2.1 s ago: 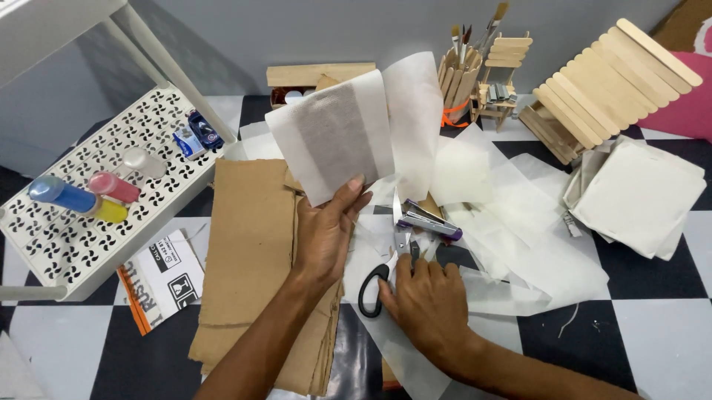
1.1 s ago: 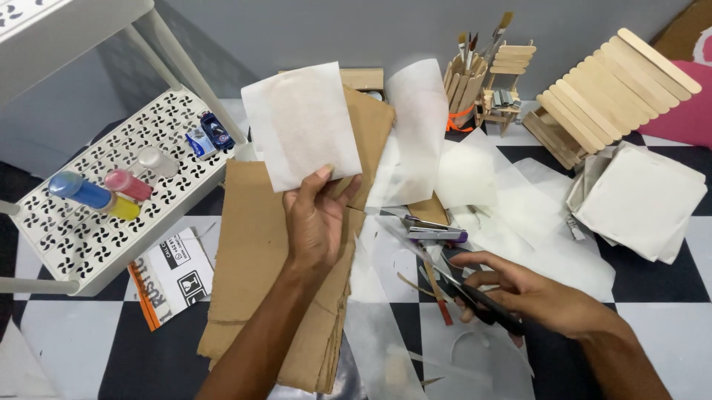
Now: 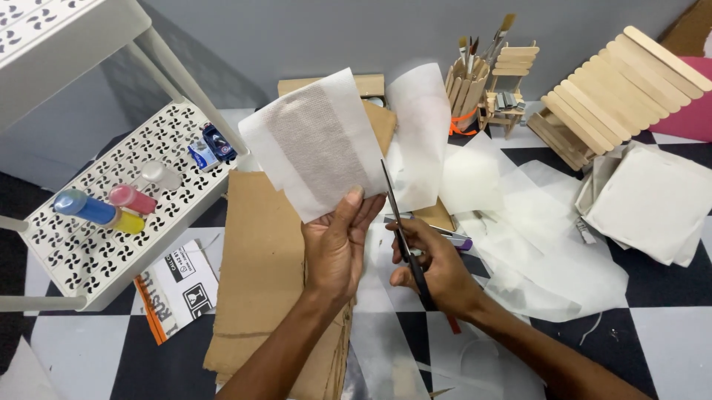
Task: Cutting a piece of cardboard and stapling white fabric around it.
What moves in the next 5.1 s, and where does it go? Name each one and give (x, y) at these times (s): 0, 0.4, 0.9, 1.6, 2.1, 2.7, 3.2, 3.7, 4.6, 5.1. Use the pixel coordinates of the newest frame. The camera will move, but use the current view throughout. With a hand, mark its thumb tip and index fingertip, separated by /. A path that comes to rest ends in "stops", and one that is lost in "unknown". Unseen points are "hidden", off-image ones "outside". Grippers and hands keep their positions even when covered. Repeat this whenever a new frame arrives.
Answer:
cardboard piece wrapped in white fabric: (316, 144) (321, 147) (323, 148) (335, 151) (347, 156) (359, 159) (366, 159) (374, 163) (382, 166) (364, 154)
black-handled scissors: (406, 242) (405, 239) (403, 230) (408, 227) (411, 221) (419, 207) (426, 202) (431, 193) (453, 182) (448, 200)
left hand: (358, 192)/(361, 181) (361, 189)/(365, 178) (363, 196)/(366, 187) (370, 197)/(372, 186) (383, 202)/(384, 190) (390, 203)/(392, 188) (396, 203)/(396, 187) (400, 209)/(400, 194) (403, 212)/(401, 196) (359, 193)/(369, 189)
right hand: (384, 280)/(389, 226) (382, 274)/(387, 229) (382, 265)/(387, 224) (384, 257)/(391, 220) (389, 250)/(391, 219) (399, 240)/(399, 214) (406, 234)/(406, 209) (417, 220)/(412, 204) (434, 203)/(438, 192) (460, 230)/(463, 193)

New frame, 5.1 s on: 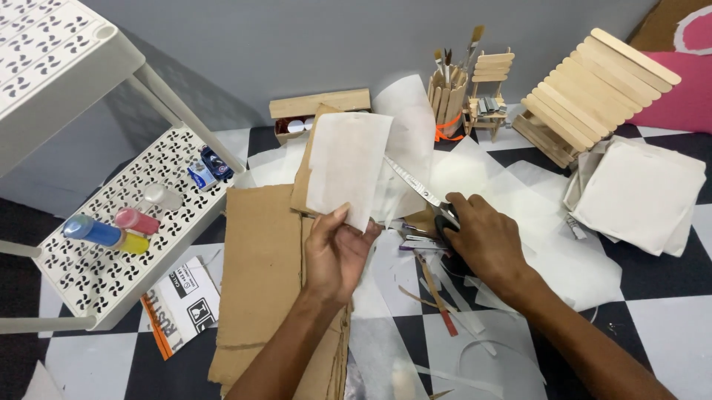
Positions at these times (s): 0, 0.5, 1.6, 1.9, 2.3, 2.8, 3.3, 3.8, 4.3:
cardboard piece wrapped in white fabric: (347, 167) (353, 171) (359, 171) (362, 173) (368, 166) (366, 157) (386, 183) (324, 165) (312, 163)
black-handled scissors: (437, 204) (435, 199) (422, 174) (421, 172) (438, 163) (443, 195) (445, 215) (440, 194) (437, 193)
left hand: (345, 203)/(354, 199) (348, 208)/(354, 215) (358, 221)/(367, 217) (361, 224)/(371, 218) (370, 214)/(369, 201) (352, 200)/(356, 182) (344, 205)/(355, 183) (353, 195)/(349, 178) (346, 196)/(338, 176)
right hand: (450, 233)/(451, 197) (453, 225)/(449, 185) (399, 219)/(418, 165) (399, 218)/(417, 167) (424, 197)/(436, 162) (460, 220)/(453, 199) (422, 185)/(419, 175) (440, 203)/(445, 179) (448, 222)/(451, 201)

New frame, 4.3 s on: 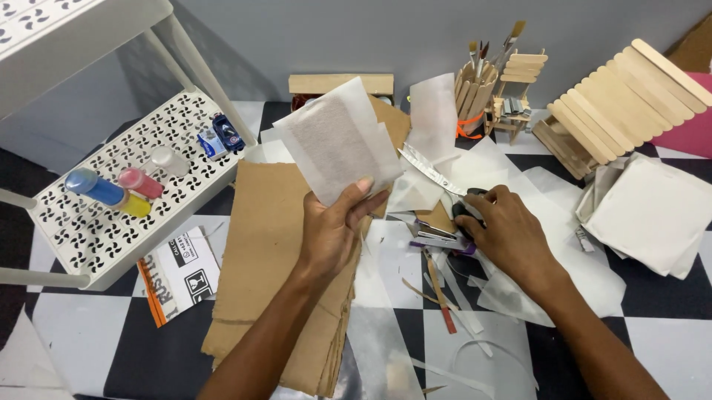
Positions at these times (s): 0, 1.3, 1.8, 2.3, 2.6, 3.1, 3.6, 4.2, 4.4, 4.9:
cardboard piece wrapped in white fabric: (337, 142) (337, 144) (337, 144) (353, 152) (357, 156) (364, 156) (377, 162) stops
black-handled scissors: (454, 190) (423, 216) (423, 216) (426, 214) (430, 211) (437, 208) (437, 212) (439, 201) (440, 201) (441, 212)
left hand: (368, 180)/(361, 160) (366, 182)/(362, 155) (368, 182)/(365, 155) (381, 190)/(381, 167) (383, 193)/(383, 172) (388, 195)/(387, 176) (395, 204)/(397, 177) stops
right hand: (462, 220)/(467, 200) (408, 262)/(414, 205) (413, 261)/(412, 213) (410, 260)/(414, 210) (411, 254)/(418, 206) (413, 245)/(422, 203) (416, 252)/(415, 200) (412, 240)/(417, 192) (408, 244)/(417, 198) (428, 252)/(418, 207)

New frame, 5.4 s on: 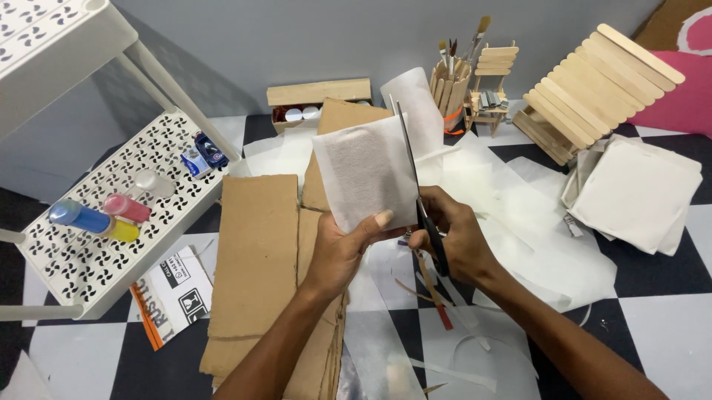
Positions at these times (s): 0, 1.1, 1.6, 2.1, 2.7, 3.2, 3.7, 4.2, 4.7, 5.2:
cardboard piece wrapped in white fabric: (365, 174) (344, 161) (346, 167) (369, 174) (372, 148) (373, 153) (400, 169) (369, 150) (365, 150) (377, 160)
black-handled scissors: (419, 202) (449, 200) (440, 218) (447, 216) stops
purple and metal stapler: (407, 240) (407, 240) (407, 240) (407, 240) (407, 240) (407, 240) (407, 240) (407, 240) (401, 236) (396, 252)
left hand: (390, 213)/(389, 195) (364, 200)/(363, 185) (368, 203)/(360, 190) (385, 211)/(377, 201) (368, 198)/(365, 182) (364, 202)/(371, 199) (388, 210)/(400, 206) (370, 202)/(363, 195) (370, 201)/(361, 192) (382, 206)/(374, 204)
right hand: (403, 244)/(401, 199) (470, 230)/(460, 195) (432, 195)/(431, 179) (418, 171)/(416, 166) (373, 211)/(373, 201) (384, 215)/(380, 201) (400, 232)/(392, 209) (379, 214)/(383, 210) (403, 250)/(407, 219) (401, 220)/(385, 225)

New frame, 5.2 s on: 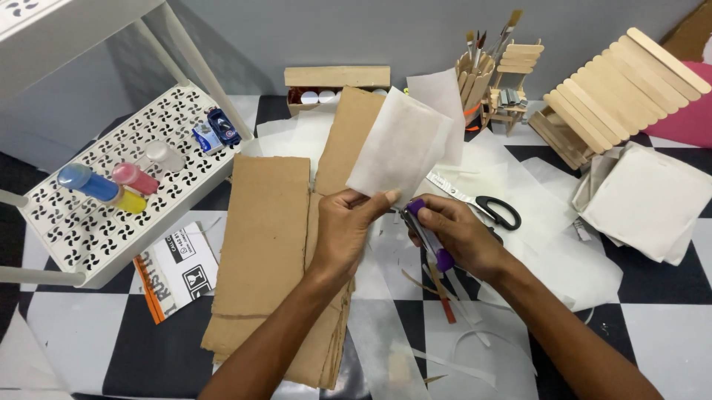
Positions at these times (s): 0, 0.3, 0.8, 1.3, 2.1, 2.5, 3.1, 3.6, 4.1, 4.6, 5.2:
cardboard piece wrapped in white fabric: (398, 147) (399, 147) (400, 150) (402, 145) (404, 149) (376, 132) (411, 149) (402, 153) (367, 141) (390, 164) (403, 181)
purple and metal stapler: (428, 234) (431, 232) (430, 231) (432, 230) (440, 229) (443, 210) (477, 171) (466, 179) (423, 223) (454, 231) (454, 231)
left hand: (400, 193)/(391, 191) (401, 196)/(394, 193) (397, 203)/(391, 207) (397, 189)/(392, 188) (391, 194)/(389, 192) (371, 165)/(366, 157) (393, 185)/(392, 177) (413, 189)/(404, 176) (371, 171)/(367, 168) (390, 179)/(382, 179) (390, 189)/(395, 195)
right hand: (417, 209)/(398, 214) (417, 207)/(403, 217) (416, 204)/(403, 218) (413, 201)/(403, 218) (421, 204)/(411, 220) (439, 186)/(415, 195) (434, 174)/(444, 156) (416, 179)/(443, 168) (416, 241)/(416, 206) (431, 183)/(430, 175) (446, 192)/(435, 181)

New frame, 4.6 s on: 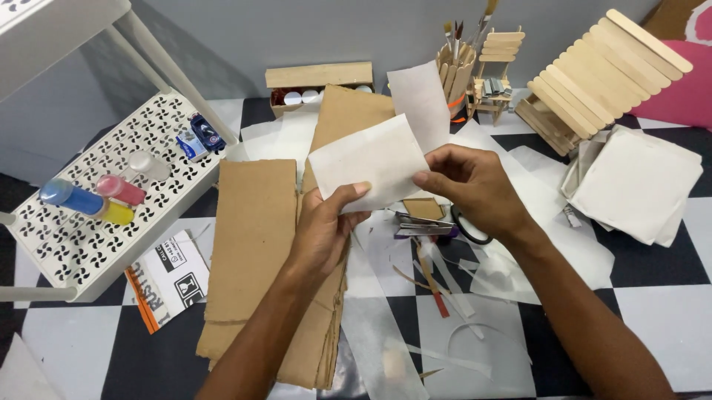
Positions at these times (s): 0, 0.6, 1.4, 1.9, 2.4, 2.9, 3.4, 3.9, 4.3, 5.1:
cardboard piece wrapped in white fabric: (369, 163) (385, 179) (393, 201) (394, 158) (333, 186) (330, 183) (329, 187) (370, 161) (367, 178) (362, 165)
left hand: (369, 178)/(363, 178) (371, 188)/(378, 193) (384, 188)/(382, 197) (349, 181)/(377, 161) (376, 186)/(354, 166) (373, 190)/(352, 168) (377, 192)/(353, 166) (393, 200)/(387, 186) (399, 201)/(400, 207) (387, 195)/(389, 194)
right hand: (412, 180)/(412, 171) (429, 188)/(416, 177) (430, 172)/(425, 165) (444, 153)/(443, 138) (381, 187)/(379, 177) (389, 206)/(376, 194) (399, 190)/(392, 180) (420, 182)/(425, 185) (416, 203)/(414, 208) (402, 188)/(396, 186)

